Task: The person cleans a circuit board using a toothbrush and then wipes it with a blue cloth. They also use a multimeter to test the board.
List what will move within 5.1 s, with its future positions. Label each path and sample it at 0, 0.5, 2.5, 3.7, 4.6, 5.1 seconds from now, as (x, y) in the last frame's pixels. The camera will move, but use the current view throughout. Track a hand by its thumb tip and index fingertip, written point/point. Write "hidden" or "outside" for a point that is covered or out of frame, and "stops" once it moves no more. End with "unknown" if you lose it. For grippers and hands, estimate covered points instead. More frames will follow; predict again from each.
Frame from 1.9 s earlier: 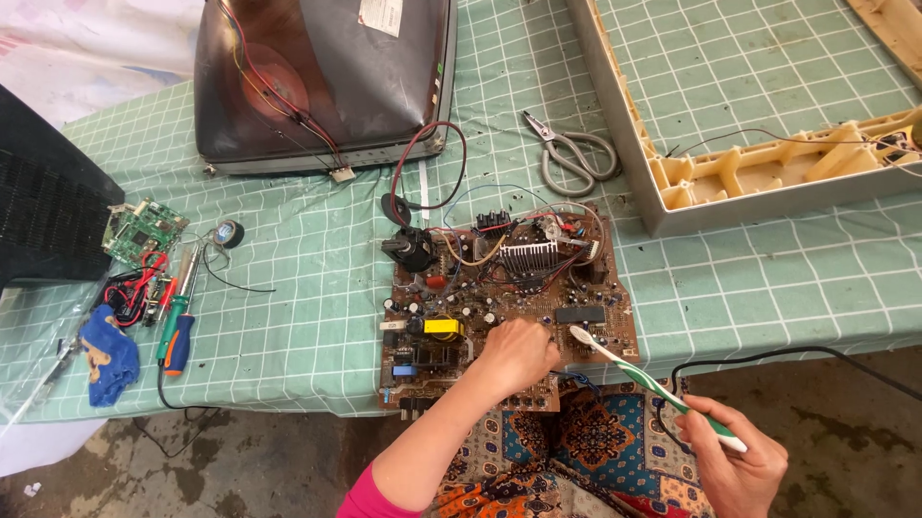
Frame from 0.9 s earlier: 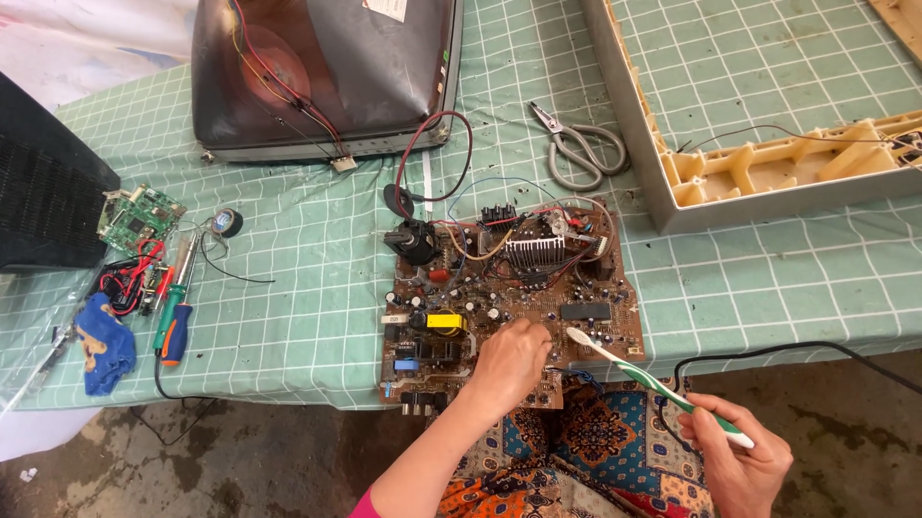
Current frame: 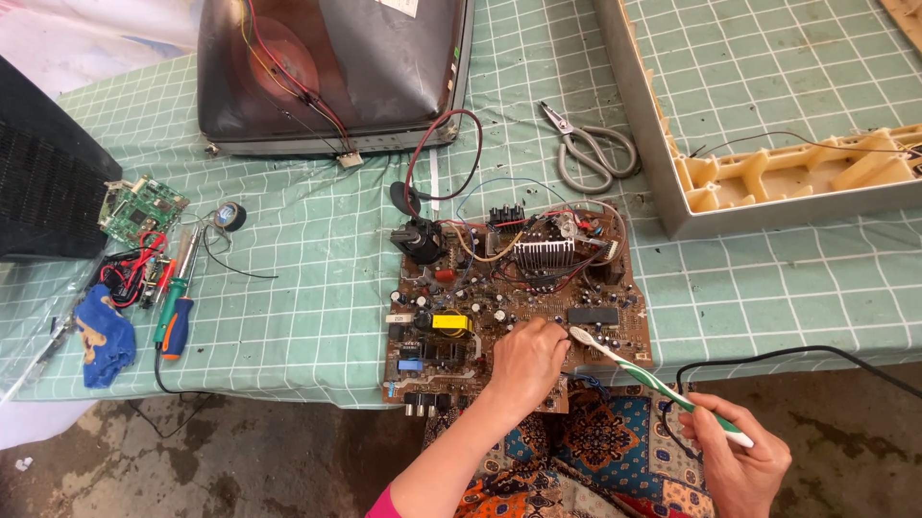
green and white toothbrush: (658, 384) (657, 385) (206, 270) (219, 291) (219, 291) (200, 270)
left hand: (567, 341)/(560, 340) (556, 337)/(555, 349) (242, 277)/(222, 264) (223, 321)/(186, 312) (198, 326)/(158, 320) (214, 318)/(207, 312)
right hand: (701, 408)/(696, 398) (697, 409)/(693, 397) (545, 386)/(539, 365) (516, 383)/(533, 386) (515, 371)/(526, 374) (520, 371)/(524, 365)

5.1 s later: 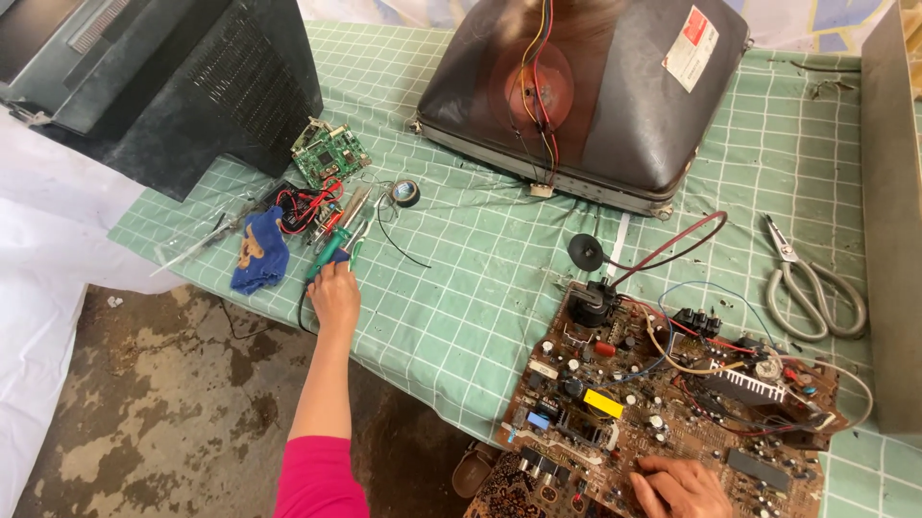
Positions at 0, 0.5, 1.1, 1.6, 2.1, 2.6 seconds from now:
left hand: (348, 276)/(345, 269) (343, 273)/(327, 268) (365, 259)/(344, 247) (522, 318)/(559, 319) (496, 306)/(544, 283) (492, 326)/(548, 299)

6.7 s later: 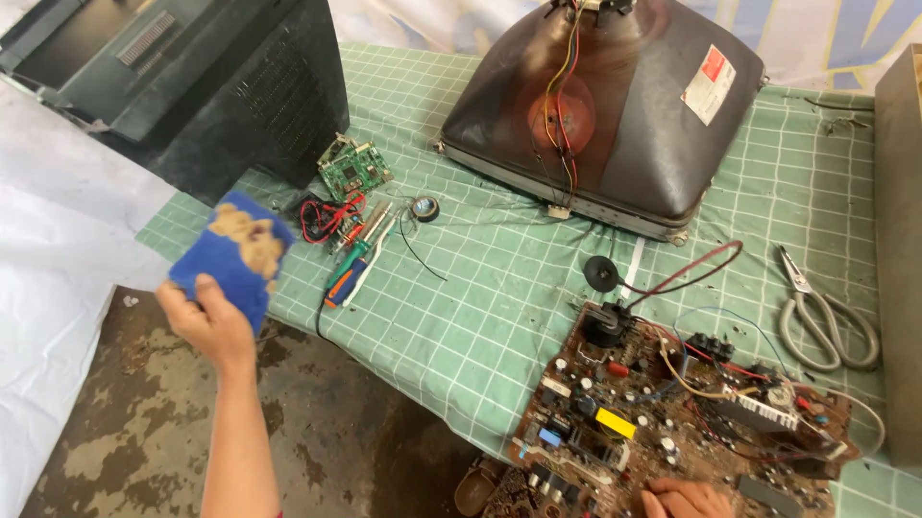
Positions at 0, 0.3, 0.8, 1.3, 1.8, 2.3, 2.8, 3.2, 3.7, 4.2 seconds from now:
blue cloth with tan patch: (233, 259) (551, 385) outside (761, 514) outside (824, 513) outside outside outside (846, 430)
left hand: (197, 281)/(197, 288) (504, 399)/(504, 377) outside/(705, 503) outside/(650, 514) outside outside outside outside outside outside
right hand: (646, 493)/(647, 497) outside/(674, 491) outside outside/(711, 513) (780, 510)/(772, 513) (776, 499)/(771, 474) outside/(825, 498) outside outside/(877, 507) (852, 475)/(867, 434)

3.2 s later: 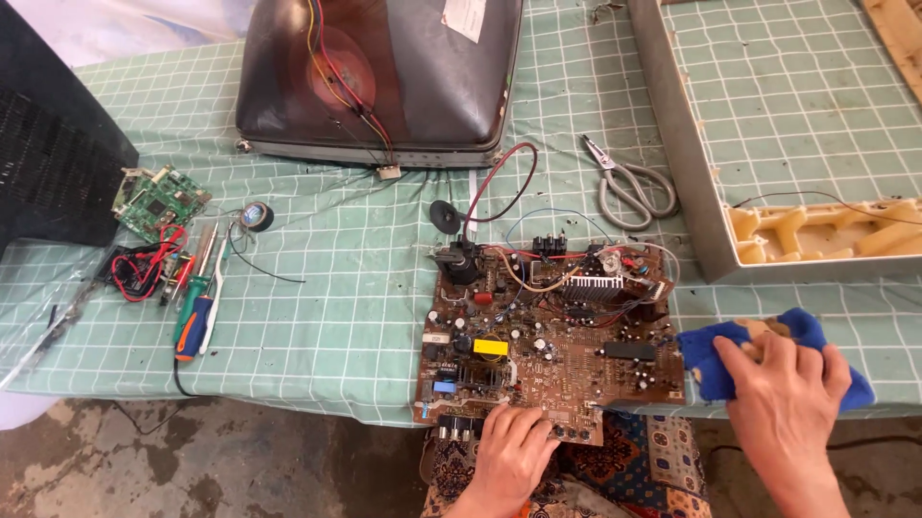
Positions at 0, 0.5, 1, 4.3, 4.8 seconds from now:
blue cloth with tan patch: (771, 360) (736, 350) (673, 276) (65, 324) (65, 324)
black digital multimeter: (140, 269) (140, 269) (140, 269) (146, 267) (105, 236)
left hand: (560, 442)/(548, 426) (559, 440)/(548, 422) (554, 440)/(545, 425) (144, 268)/(147, 294) (76, 246)/(85, 255)
right hand: (754, 380)/(723, 342) (724, 368)/(707, 327) (686, 310)/(688, 273) unknown

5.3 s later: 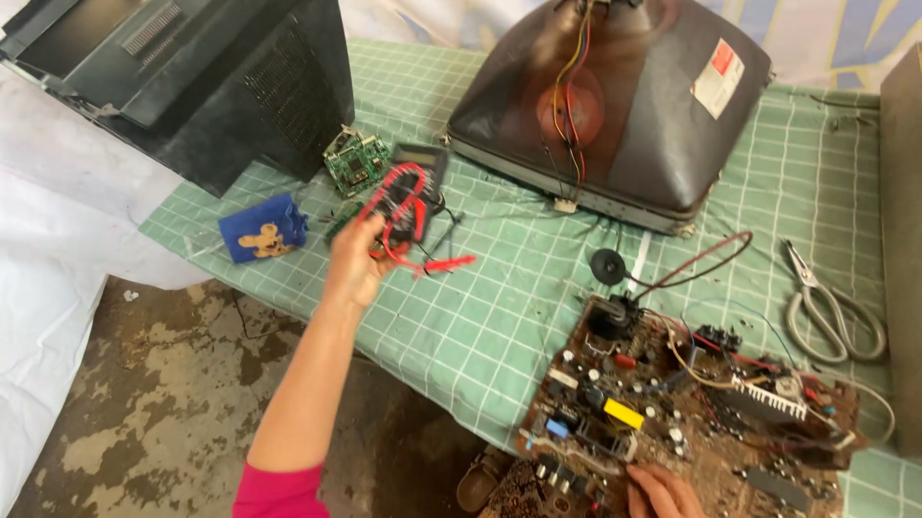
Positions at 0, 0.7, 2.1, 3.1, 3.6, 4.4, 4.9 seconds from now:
black digital multimeter: (408, 197) (561, 447) (506, 363) stops
red test probe with lead: (449, 265) (521, 470) outside outside (483, 478) (385, 405) (445, 507)
left hand: (385, 222)/(388, 223) (530, 492)/(545, 467) (469, 419)/(472, 405) outside (484, 466)/(504, 470) (372, 389)/(391, 383) (438, 494)/(454, 489)
right hand: (632, 484)/(630, 467) outside/(601, 467) outside outside outside unknown

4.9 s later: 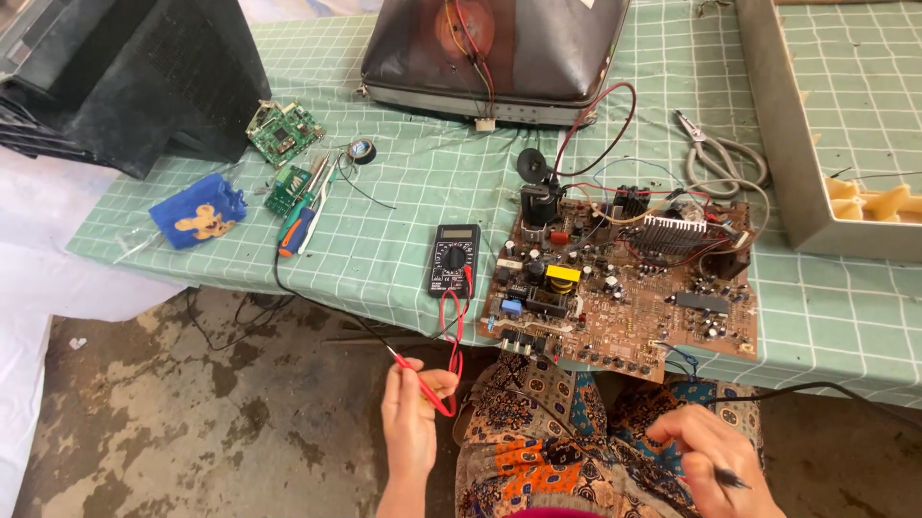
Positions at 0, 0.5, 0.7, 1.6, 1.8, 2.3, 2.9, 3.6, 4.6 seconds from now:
red test probe with lead: (419, 383) (507, 452) (504, 456) (550, 449) (553, 419) (525, 403) (494, 415) (565, 470) (647, 385)
black test probe with lead: (720, 473) (618, 468) (572, 456) (493, 417) (445, 395) (550, 465) (544, 418) (534, 419) (414, 398)
left hand: (411, 373)/(425, 366) (508, 450)/(515, 448) (511, 458)/(518, 447) (467, 394)/(484, 396) (420, 384)/(435, 381) (551, 466)/(560, 457) (508, 413)/(517, 395) (593, 457)/(601, 457) (427, 397)/(442, 388)
right hand: (694, 453)/(653, 440) (569, 451)/(554, 432) (536, 445)/(521, 431) (546, 460)/(522, 424) (565, 440)/(542, 404) (535, 416)/(530, 400) (538, 420)/(538, 412) (535, 437)/(518, 408) (628, 394)/(599, 400)

